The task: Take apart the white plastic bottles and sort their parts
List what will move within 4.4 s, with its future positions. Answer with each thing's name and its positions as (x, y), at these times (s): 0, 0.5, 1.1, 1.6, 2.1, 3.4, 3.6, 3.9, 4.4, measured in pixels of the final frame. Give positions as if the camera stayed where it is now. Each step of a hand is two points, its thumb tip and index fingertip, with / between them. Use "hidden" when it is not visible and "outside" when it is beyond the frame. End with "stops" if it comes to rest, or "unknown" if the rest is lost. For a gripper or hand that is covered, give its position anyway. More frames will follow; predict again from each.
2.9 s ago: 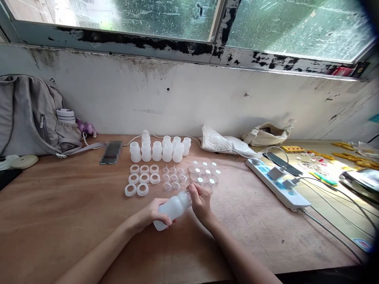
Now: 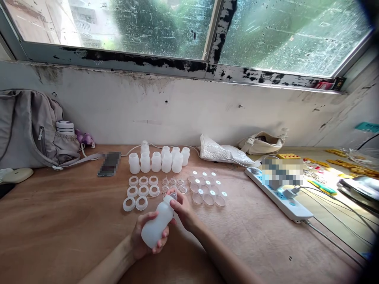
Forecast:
white plastic bottle: (156, 226) (157, 223) (163, 219) (163, 218) (161, 217) (158, 219) (157, 218) (159, 217) (151, 206)
left hand: (157, 210)/(174, 220) (158, 210)/(172, 218) (171, 218)/(168, 219) (170, 218)/(169, 217) (169, 222)/(168, 206) (165, 215)/(167, 216) (162, 212)/(170, 215) (163, 211)/(172, 214) (155, 200)/(160, 200)
right hand: (170, 201)/(168, 197) (176, 201)/(167, 189) (176, 190)/(178, 194) (177, 189)/(177, 193) (170, 200)/(170, 198) (178, 189)/(177, 192) (178, 188)/(177, 192) (178, 188)/(177, 191) (174, 196)/(175, 197)

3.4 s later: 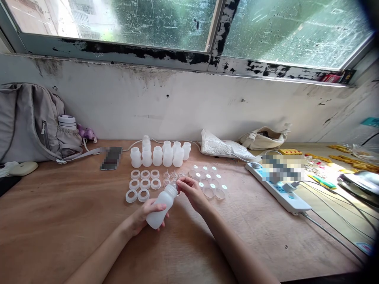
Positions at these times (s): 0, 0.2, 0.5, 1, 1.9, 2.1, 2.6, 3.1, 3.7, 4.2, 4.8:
white plastic bottle: (160, 210) (159, 209) (161, 208) (153, 197) (162, 160) (165, 131) (158, 146) stops
white screw ring: (171, 191) (171, 190) (173, 190) (171, 194) (168, 202) (168, 202) (168, 202) (168, 202) (168, 202) (168, 201) (164, 205)
clear silicone nipple: (175, 186) (175, 185) (177, 185) (171, 190) (168, 200) (168, 200) (168, 200) (168, 200) (168, 200) (168, 198) (170, 205)
left hand: (166, 206)/(169, 207) (164, 203)/(171, 206) (164, 202)/(173, 205) (157, 192)/(161, 192) (152, 188)/(147, 176) (155, 191)/(155, 190) (153, 194)/(156, 192) (154, 196)/(158, 194) (155, 200)/(160, 197) (157, 201)/(162, 195) (164, 207)/(170, 197)
right hand: (179, 182)/(178, 185) (179, 181)/(178, 184) (179, 181)/(178, 183) (175, 188)/(176, 189) (171, 155)/(169, 156) (172, 130)/(169, 131) (161, 142)/(159, 145) (163, 144)/(157, 145) (162, 147)/(158, 146) (165, 204)/(165, 197) (169, 210)/(168, 203)

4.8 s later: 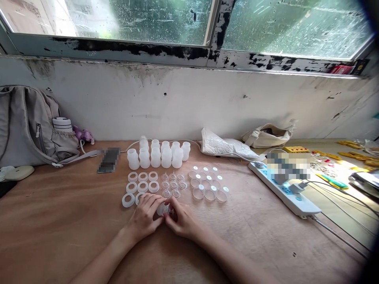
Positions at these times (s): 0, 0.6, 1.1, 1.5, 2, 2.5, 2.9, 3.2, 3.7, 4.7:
white screw ring: (162, 210) (162, 211) (163, 211) (164, 213) (159, 205) (156, 200) stops
clear silicone nipple: (168, 210) (167, 209) (167, 210) (168, 212) (176, 199) (179, 199) (185, 196) stops
left hand: (162, 213)/(168, 201) (162, 215)/(167, 203) (164, 216)/(167, 204) (166, 219)/(168, 205) (161, 211)/(163, 195) (157, 205)/(159, 191) (155, 204)/(157, 196) (156, 204)/(155, 190) (157, 203)/(158, 192) (154, 190)/(155, 180)
right hand: (167, 215)/(165, 208) (170, 212)/(166, 208) (172, 218)/(165, 208) (173, 219)/(167, 211) (175, 203)/(174, 197) (186, 194)/(182, 192) (188, 194)/(186, 193) (188, 193)/(185, 192) (188, 192)/(185, 188) (185, 191)/(184, 184)

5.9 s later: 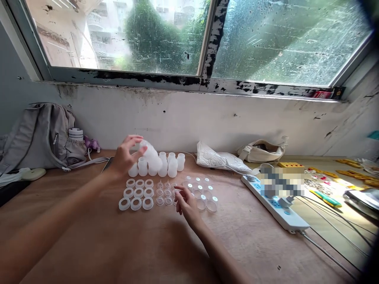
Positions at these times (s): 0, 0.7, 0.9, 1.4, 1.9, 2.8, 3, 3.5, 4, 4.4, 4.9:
white plastic bottle: (150, 155) (157, 206) (159, 212) (161, 216) (161, 217) (151, 232) (149, 232) (141, 205) (137, 201) (143, 208) (149, 209)
clear bottle cap: (142, 144) (163, 192) (171, 201) (174, 208) (175, 208) (176, 216) (177, 216) (189, 191) (195, 214) (191, 215) (191, 215)
white screw ring: (144, 148) (161, 197) (169, 204) (171, 211) (172, 212) (171, 221) (170, 221) (150, 187) (143, 183) (152, 191) (159, 199)
clear silicone nipple: hidden hidden hidden hidden hidden (177, 218) (176, 218) (152, 180) (145, 177) (155, 184) (163, 196)
left hand: (146, 147)/(146, 144) (166, 216)/(163, 199) (165, 222)/(164, 203) (165, 226)/(168, 205) (167, 227)/(169, 207) (159, 221)/(170, 236) (156, 216)/(170, 243) (142, 192)/(156, 193) (138, 189)/(151, 189) (150, 204)/(153, 203) (157, 215)/(156, 199)
right hand: (177, 192)/(174, 189) (171, 197)/(165, 197) (178, 197)/(169, 194) (174, 199)/(178, 210) (178, 199)/(179, 210) (182, 208)/(177, 214) (186, 207)/(180, 211) (187, 191)/(189, 184) (192, 211)/(194, 205) (175, 192)/(176, 191) (156, 196)/(165, 203)

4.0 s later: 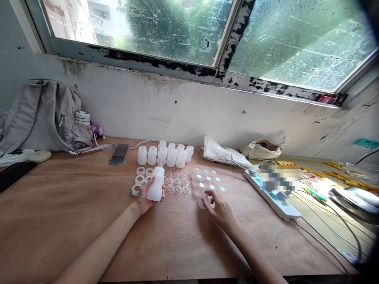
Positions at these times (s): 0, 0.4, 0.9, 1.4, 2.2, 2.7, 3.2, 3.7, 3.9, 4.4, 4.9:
white plastic bottle: (156, 187) (163, 194) (167, 196) (173, 204) (163, 205) (166, 205) (165, 203) (168, 205) (169, 201) (172, 198) (172, 187)
white screw ring: (159, 171) (169, 179) (175, 187) (183, 193) (174, 185) (177, 188) (174, 183) (178, 186) (185, 181) stops
clear silicone nipple: (161, 165) (171, 173) (179, 184) (187, 191) (178, 181) (180, 183) (177, 178) (181, 182) (188, 179) (188, 178) (191, 178)
left hand: (156, 176)/(166, 177) (169, 190)/(169, 190) (174, 200)/(172, 186) (178, 210)/(178, 201) (167, 196)/(179, 201) (172, 199)/(181, 199) (172, 198)/(179, 196) (175, 198)/(180, 198) (171, 188)/(177, 191) (177, 202)/(175, 181) (177, 184)/(180, 172)
right hand: (204, 199)/(205, 194) (191, 181)/(191, 180) (173, 184)/(180, 191) (178, 187)/(184, 196) (179, 187)/(176, 186) (184, 183)/(178, 186) (181, 184)/(176, 183) (183, 182)/(178, 183) (188, 178)/(184, 180) (189, 177)/(185, 180) (191, 177)/(188, 182)

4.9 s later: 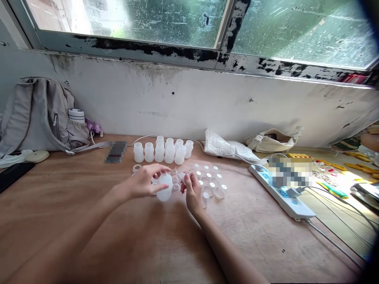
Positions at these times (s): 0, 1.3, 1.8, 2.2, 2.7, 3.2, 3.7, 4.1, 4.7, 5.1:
white plastic bottle: (164, 187) (151, 143) stops
white screw ring: (184, 179) (181, 181) (169, 180) (157, 189) (156, 197) (155, 196) (150, 187) (149, 184) (127, 200) (128, 203)
clear silicone nipple: (187, 176) (184, 178) (175, 179) (164, 190) (161, 195) (162, 195) (167, 195) (169, 196) (169, 192) (169, 196)
left hand: (168, 184)/(172, 170) (150, 136)/(154, 135) (162, 178)/(167, 167) (159, 193)/(161, 183) (159, 198)/(163, 189) (159, 198)/(162, 189) (155, 191)/(156, 181) (153, 189)/(151, 179) (129, 206)/(125, 203) (129, 209)/(128, 201)
right hand: (187, 175)/(184, 180) (180, 179)/(177, 178) (172, 183)/(175, 178) (161, 194)/(164, 189) (163, 197)/(162, 194) (168, 199)/(162, 194) (169, 197)/(169, 193) (168, 196)/(171, 195) (166, 191)/(169, 190) (172, 183)/(171, 188)

